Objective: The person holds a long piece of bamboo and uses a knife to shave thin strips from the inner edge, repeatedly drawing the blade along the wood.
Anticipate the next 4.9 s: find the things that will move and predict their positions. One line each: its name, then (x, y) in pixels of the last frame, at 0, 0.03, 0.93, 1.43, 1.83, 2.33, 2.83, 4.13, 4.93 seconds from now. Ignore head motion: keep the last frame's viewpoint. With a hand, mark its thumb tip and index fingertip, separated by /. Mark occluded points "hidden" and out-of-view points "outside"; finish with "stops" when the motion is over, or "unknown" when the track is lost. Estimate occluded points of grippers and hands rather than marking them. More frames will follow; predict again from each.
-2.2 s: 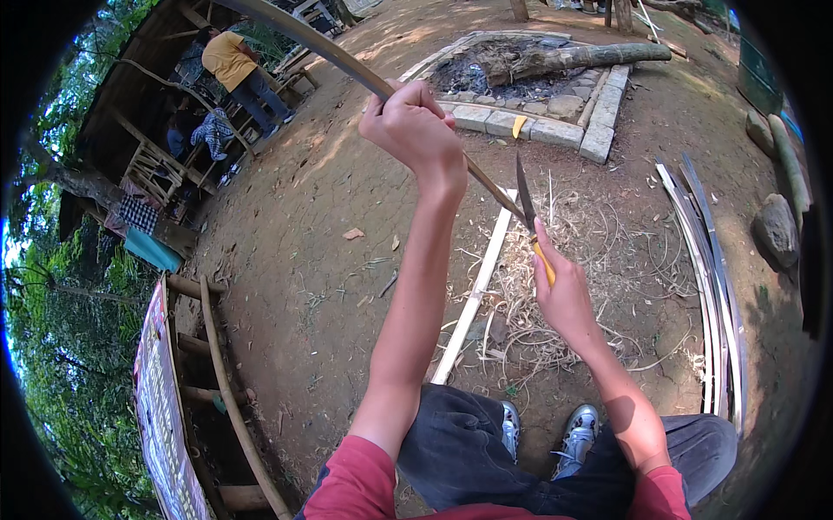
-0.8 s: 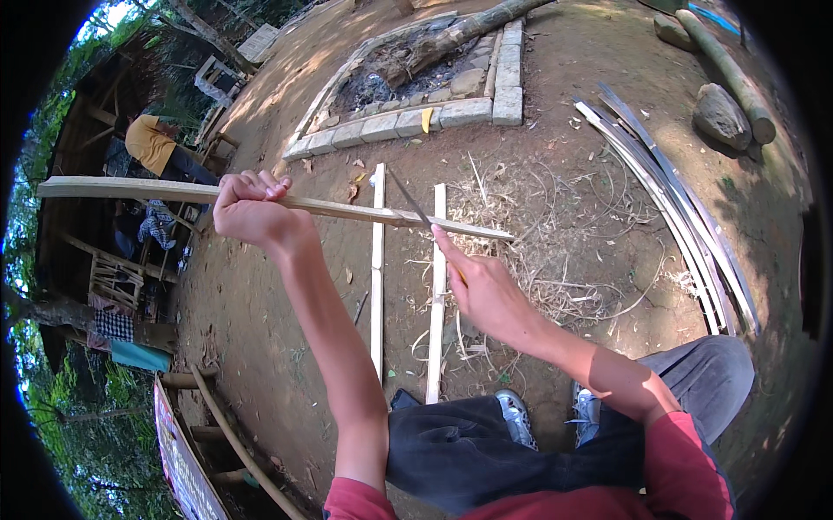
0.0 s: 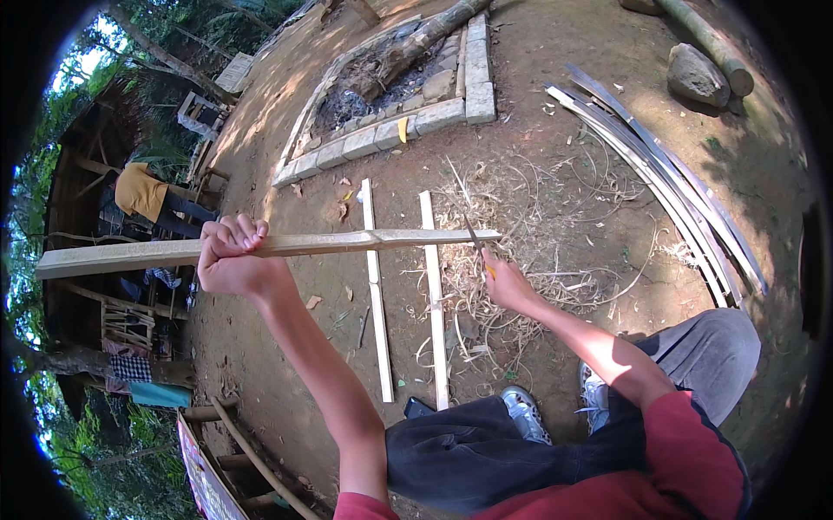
long bamboo slat: (276, 246) (275, 247) (284, 250) (225, 238) (265, 169) (261, 186) (263, 184) (262, 192) (246, 185)
yellow-handled knife: (478, 247) (475, 249) (456, 247) (422, 241) (466, 230) (429, 213) (440, 250) (407, 230) (420, 227)
left hand: (220, 235)/(224, 248) (221, 240)/(223, 251) (221, 250)/(220, 253) (214, 225)/(216, 235) (238, 154)/(233, 162) (233, 167)/(230, 173) (235, 165)/(234, 175) (238, 173)/(241, 185) (239, 173)/(252, 184)
right hand: (488, 272)/(481, 246) (482, 273)/(475, 247) (468, 278)/(457, 245) (443, 263)/(434, 231) (482, 255)/(474, 222) (451, 237)/(434, 195) (448, 264)/(451, 242) (428, 269)/(418, 216) (442, 264)/(423, 218)

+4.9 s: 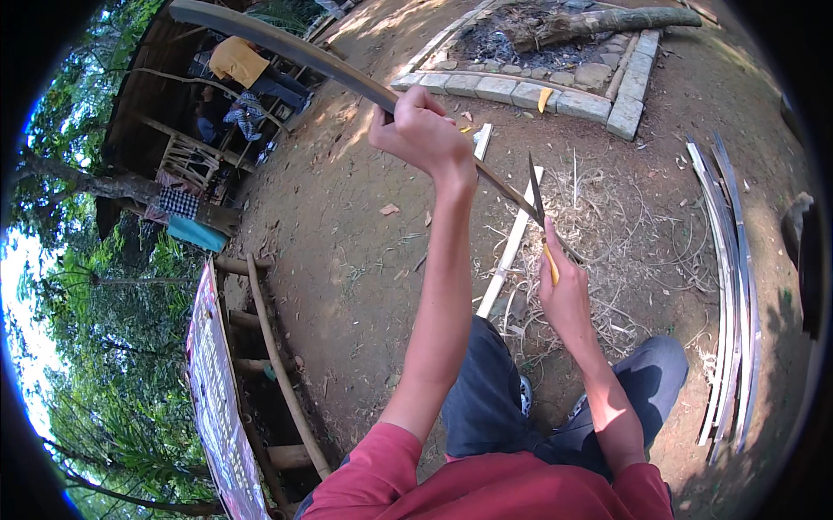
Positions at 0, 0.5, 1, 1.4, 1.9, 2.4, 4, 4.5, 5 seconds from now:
long bamboo slat: (419, 121) (430, 117) (382, 149) (382, 197) (400, 207) (392, 214) (353, 186) stops
yellow-handled knife: (541, 221) (549, 228) (551, 245) (521, 244) (532, 257) (518, 257) (544, 256) (544, 253) (541, 247)
left hand: (414, 104)/(427, 124) (446, 111)/(454, 137) (412, 141)/(419, 171) (371, 178)/(369, 196) (354, 183)/(359, 193) (345, 197)/(346, 204) (383, 191)/(375, 195) (386, 194)/(379, 195) (395, 199)/(390, 198)
right hand: (542, 260)/(548, 217) (555, 264)/(560, 222) (556, 272)/(558, 240) (530, 281)/(528, 241) (536, 293)/(539, 258) (525, 294)/(527, 257) (549, 283)/(552, 268) (553, 282)/(554, 268) (550, 277)/(554, 260)

